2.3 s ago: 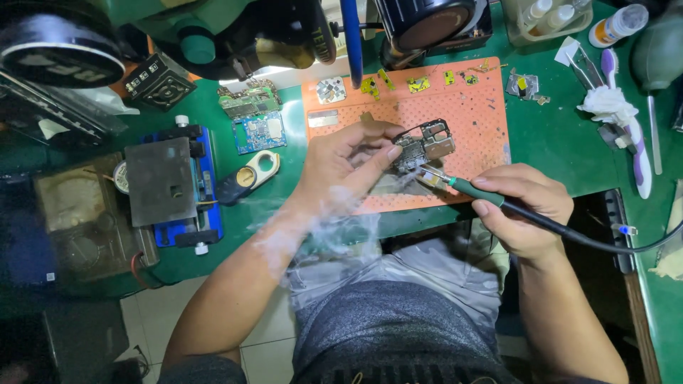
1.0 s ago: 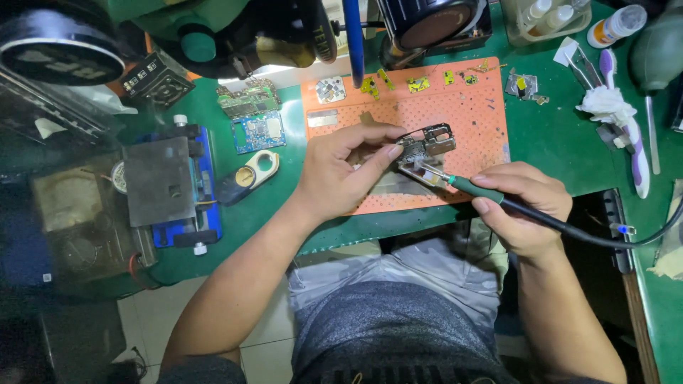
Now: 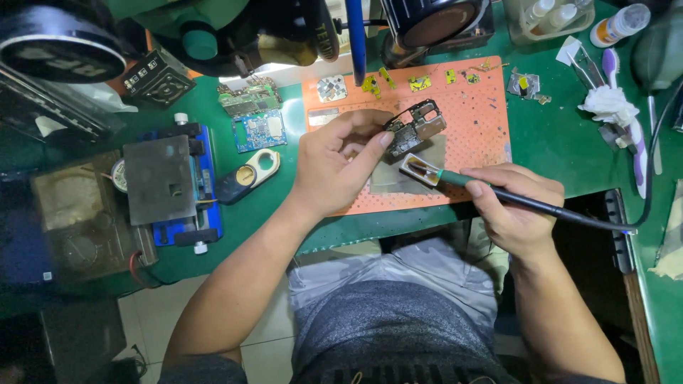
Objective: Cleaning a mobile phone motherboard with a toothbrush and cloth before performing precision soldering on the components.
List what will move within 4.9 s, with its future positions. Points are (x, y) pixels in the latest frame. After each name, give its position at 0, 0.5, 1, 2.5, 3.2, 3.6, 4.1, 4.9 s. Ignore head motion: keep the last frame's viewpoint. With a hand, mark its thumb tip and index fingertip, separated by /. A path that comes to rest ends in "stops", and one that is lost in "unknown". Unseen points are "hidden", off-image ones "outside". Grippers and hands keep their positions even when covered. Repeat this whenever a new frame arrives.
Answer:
mobile phone motherboard: (414, 128) (417, 133) (425, 141) (425, 143) (429, 147) (424, 138) (431, 150) (432, 150)
left hand: (387, 136)/(388, 122) (389, 142)/(391, 127) (393, 146)/(399, 131) (395, 149)/(403, 131) (399, 153)/(406, 137) (395, 145)/(399, 129) (400, 155)/(407, 141) (401, 156)/(406, 145)
right hand: (471, 179)/(470, 176) (473, 177)/(467, 178) (497, 177)/(482, 172) (474, 192)/(475, 181) (480, 191)/(481, 176) stops

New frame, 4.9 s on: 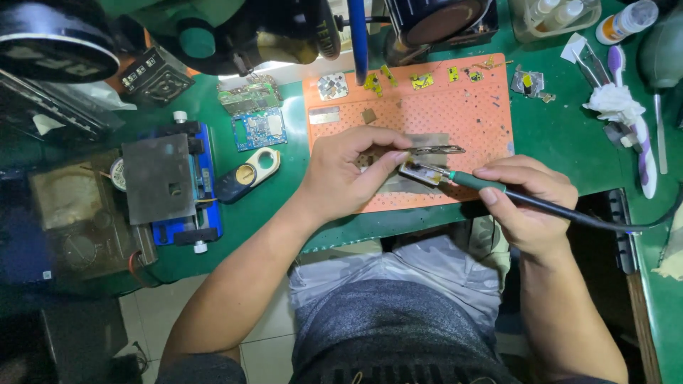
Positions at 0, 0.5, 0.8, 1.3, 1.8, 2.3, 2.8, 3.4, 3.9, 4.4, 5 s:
mobile phone motherboard: (433, 150) (433, 151) (433, 148) (428, 138) (431, 143) (425, 137) stops
left hand: (402, 156)/(407, 145) (402, 156)/(407, 145) (401, 152)/(405, 141) (396, 145)/(400, 131) (400, 151)/(403, 139) (395, 145)/(397, 131) stops

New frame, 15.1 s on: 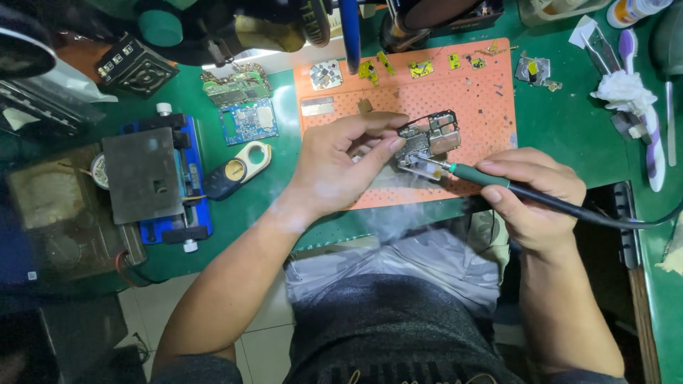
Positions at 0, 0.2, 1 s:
green and black soldering iron: (501, 185) (498, 185) (517, 191)
right hand: (483, 187)/(486, 167) (481, 187)/(483, 168) (505, 187)/(500, 174)

